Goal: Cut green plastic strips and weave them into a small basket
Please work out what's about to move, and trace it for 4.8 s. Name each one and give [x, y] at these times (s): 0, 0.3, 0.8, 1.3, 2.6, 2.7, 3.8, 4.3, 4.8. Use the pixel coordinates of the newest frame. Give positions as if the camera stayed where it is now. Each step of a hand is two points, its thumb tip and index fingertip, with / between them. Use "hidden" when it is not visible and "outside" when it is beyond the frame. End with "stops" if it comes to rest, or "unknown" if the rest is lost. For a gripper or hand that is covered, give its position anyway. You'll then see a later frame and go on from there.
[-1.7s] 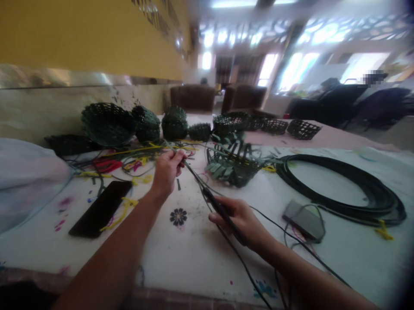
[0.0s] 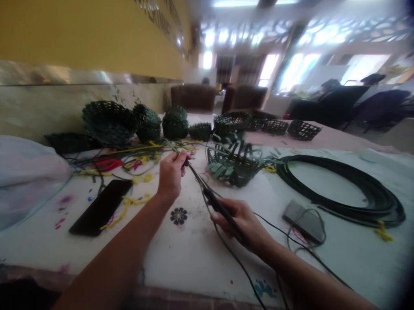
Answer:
right hand: [208, 217]/[210, 216] [208, 216]/[209, 211] [207, 216]/[213, 218] [207, 216]/[205, 209] [208, 213]/[206, 205] [207, 214]/[206, 207] [206, 216]/[207, 208] [205, 218]/[211, 216] [207, 217]/[203, 209]

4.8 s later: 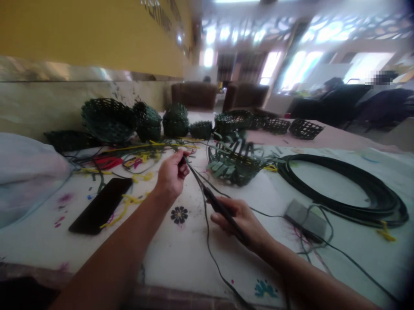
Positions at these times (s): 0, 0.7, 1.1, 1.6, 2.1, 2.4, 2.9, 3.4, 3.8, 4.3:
left hand: [183, 149]/[186, 154] [186, 150]/[188, 156] [187, 152]/[191, 156] [192, 153]/[199, 155] [189, 151]/[190, 154] [193, 153]/[194, 157] [194, 153]/[195, 156] [186, 149]/[187, 156] [190, 150]/[189, 157] [192, 150]/[192, 159]
right hand: [208, 216]/[204, 208] [209, 215]/[215, 217] [208, 216]/[211, 211] [209, 212]/[208, 204] [209, 216]/[206, 205] [209, 214]/[204, 203] [208, 215]/[211, 215] [207, 218]/[205, 212] [209, 217]/[214, 219] [209, 216]/[205, 209]

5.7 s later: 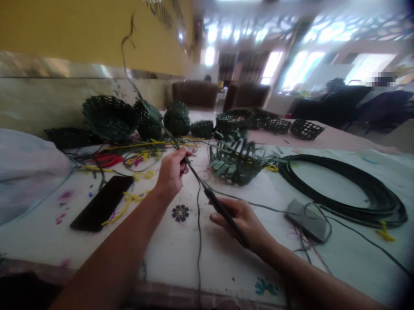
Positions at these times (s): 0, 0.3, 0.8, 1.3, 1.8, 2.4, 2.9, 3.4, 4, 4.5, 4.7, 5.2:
left hand: [184, 147]/[189, 153] [181, 146]/[185, 153] [185, 149]/[187, 154] [189, 149]/[191, 158] [188, 148]/[189, 155] [194, 151]/[194, 159] [193, 149]/[192, 159] [191, 148]/[193, 157] [190, 149]/[193, 158] [190, 148]/[192, 156] [192, 149]/[192, 157] [194, 150]/[194, 159]
right hand: [209, 217]/[211, 217] [207, 217]/[204, 208] [208, 218]/[204, 208] [208, 216]/[205, 208] [208, 216]/[209, 213] [209, 215]/[210, 212] [208, 216]/[206, 210] [209, 216]/[216, 218] [207, 217]/[205, 207] [209, 211]/[206, 199] [209, 213]/[206, 198] [209, 211]/[209, 195]

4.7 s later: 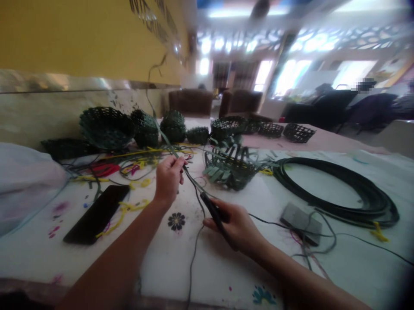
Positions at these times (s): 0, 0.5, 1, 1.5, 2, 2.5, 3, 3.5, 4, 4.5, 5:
left hand: [186, 157]/[186, 165] [188, 158]/[188, 166] [188, 156]/[183, 164] [189, 159]/[183, 169] [180, 155]/[176, 162] [185, 157]/[182, 165] [190, 159]/[183, 168] [183, 156]/[180, 163] [189, 157]/[185, 166] [185, 156]/[181, 166] [184, 158]/[181, 166]
right hand: [203, 220]/[201, 205] [204, 219]/[204, 202] [205, 217]/[205, 203] [205, 217]/[207, 201] [204, 219]/[204, 209] [204, 222]/[207, 219] [204, 221]/[206, 216] [203, 222]/[204, 215] [204, 220]/[207, 219] [203, 220]/[203, 212] [204, 221]/[205, 213]

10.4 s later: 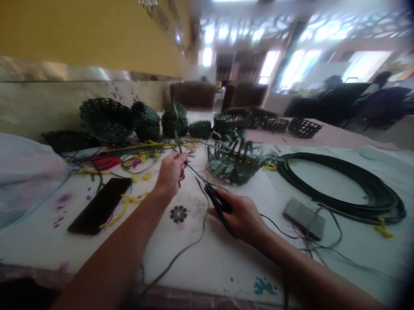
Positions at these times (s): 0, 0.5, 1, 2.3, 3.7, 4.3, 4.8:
left hand: [189, 153]/[186, 161] [185, 152]/[183, 158] [190, 151]/[185, 160] [181, 146]/[179, 156] [182, 148]/[180, 157] [179, 147]/[177, 156] [183, 147]/[180, 156]
right hand: [210, 209]/[211, 195] [207, 214]/[210, 208] [206, 214]/[207, 209] [206, 216]/[207, 212] [208, 212]/[206, 209] [208, 214]/[206, 210] [208, 213]/[211, 214]

